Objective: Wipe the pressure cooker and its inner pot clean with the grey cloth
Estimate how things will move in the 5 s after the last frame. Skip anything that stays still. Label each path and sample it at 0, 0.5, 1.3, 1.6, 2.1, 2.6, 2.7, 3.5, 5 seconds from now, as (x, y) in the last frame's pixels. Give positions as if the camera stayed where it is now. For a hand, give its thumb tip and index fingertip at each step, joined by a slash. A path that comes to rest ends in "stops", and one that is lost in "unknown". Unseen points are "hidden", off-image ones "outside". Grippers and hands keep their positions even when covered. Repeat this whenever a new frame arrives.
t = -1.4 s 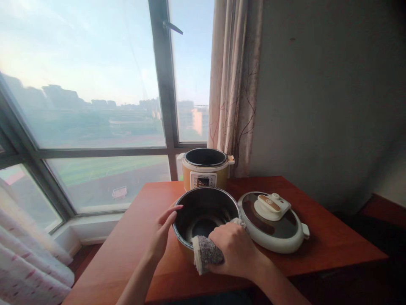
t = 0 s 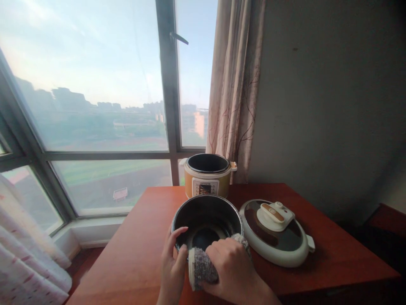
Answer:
grey patterned cloth: (204, 266) (203, 263) (214, 264) (203, 263) (207, 267) (214, 269) (212, 267) (196, 269) (201, 270)
left hand: (185, 244)/(186, 232) (186, 237)/(190, 226) (179, 220)/(182, 208) (183, 238)/(179, 219) (178, 230)/(189, 208) (180, 219)/(181, 205) (180, 223)/(178, 211) (174, 234)/(186, 215) (179, 234)/(182, 211)
right hand: (199, 285)/(210, 265) (199, 285)/(209, 263) (211, 284)/(219, 260) (197, 281)/(208, 261) (203, 291)/(214, 265) (213, 289)/(218, 265) (211, 287)/(217, 265) (192, 297)/(201, 267) (198, 296)/(209, 268)

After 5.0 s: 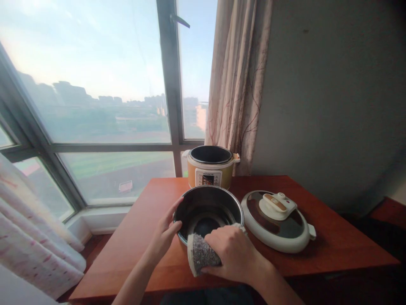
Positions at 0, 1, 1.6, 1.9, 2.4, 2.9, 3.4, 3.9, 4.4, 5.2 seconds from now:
grey patterned cloth: (204, 252) (212, 254) (200, 252) (211, 256) (210, 253) (201, 252) (209, 255) (216, 250) (202, 253) (220, 252)
left hand: (183, 220)/(186, 199) (184, 220)/(176, 204) (186, 224)/(190, 204) (183, 214)/(192, 195) (180, 212)/(179, 200) (185, 227)/(180, 211) (184, 219)/(185, 198) (181, 207)/(185, 191) (186, 229)/(174, 213) (179, 213)/(182, 195)
right hand: (202, 274)/(212, 250) (209, 267)/(217, 251) (198, 273)/(207, 255) (210, 278)/(218, 254) (209, 269)/(216, 250) (199, 269)/(208, 251) (208, 275)/(216, 251) (216, 266)/(219, 242) (200, 267)/(210, 251) (225, 267)/(219, 230)

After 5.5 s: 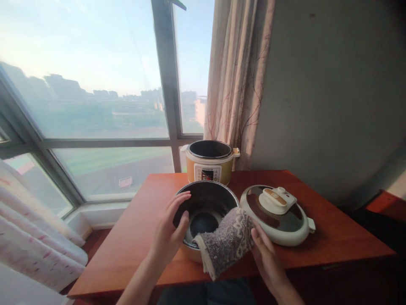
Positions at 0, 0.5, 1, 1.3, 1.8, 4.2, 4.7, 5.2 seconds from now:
grey patterned cloth: (226, 242) (242, 232) (221, 222) (223, 224) (216, 218) (228, 222) (229, 214) (226, 215)
left hand: (187, 211)/(191, 198) (260, 269)/(239, 220) (221, 234)/(229, 231) (222, 240)/(228, 235) (226, 212)/(231, 211) (227, 235)/(229, 233) (230, 225)/(240, 219) unknown
right hand: (253, 228)/(247, 216) (256, 228)/(250, 219) (247, 214)/(241, 208) (240, 212)/(237, 203) (237, 216)/(236, 204) (243, 223)/(245, 212) (241, 213)/(240, 203) (240, 202)/(243, 194)

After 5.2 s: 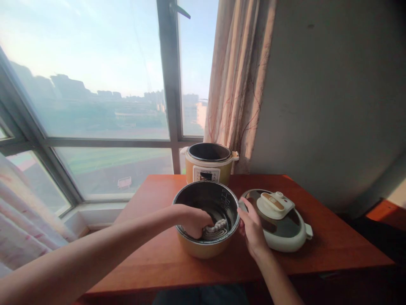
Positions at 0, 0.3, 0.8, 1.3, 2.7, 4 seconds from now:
grey patterned cloth: (224, 219) (222, 220) (224, 217) hidden (222, 224) (222, 229)
right hand: (237, 206)/(241, 198) (235, 219)/(241, 208) (235, 223)/(241, 210) (240, 209)/(239, 198) (238, 212)/(237, 220) (239, 201)/(233, 206)

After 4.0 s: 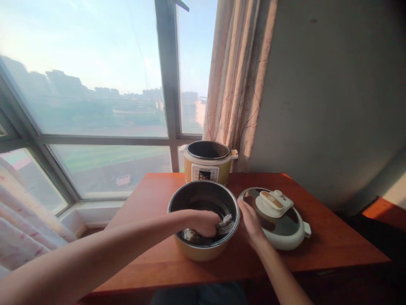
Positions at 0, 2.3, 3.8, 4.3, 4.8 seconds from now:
black-lined metal inner pot: (204, 220) (207, 219) (208, 227) (209, 226) (213, 218)
grey patterned cloth: (220, 227) (225, 222) (222, 227) (211, 219) (201, 211)
left hand: (211, 236)/(216, 238) (208, 233)/(220, 236) (224, 228)/(226, 224) unknown
right hand: (237, 199)/(232, 204) (239, 219)/(240, 231) (242, 212)/(247, 225) (242, 212)/(248, 226) (243, 215)/(247, 230)

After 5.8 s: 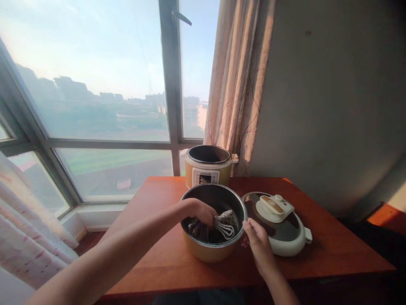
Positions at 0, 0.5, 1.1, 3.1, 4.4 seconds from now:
black-lined metal inner pot: (213, 222) (213, 228) (211, 221) (193, 211) (198, 214)
grey patterned cloth: (221, 210) (221, 195) (291, 223) (196, 205) (205, 215)
right hand: (243, 219)/(246, 233) (251, 208)/(245, 200) (303, 220)/(296, 214) (192, 229)/(183, 198) (200, 249)/(196, 216)

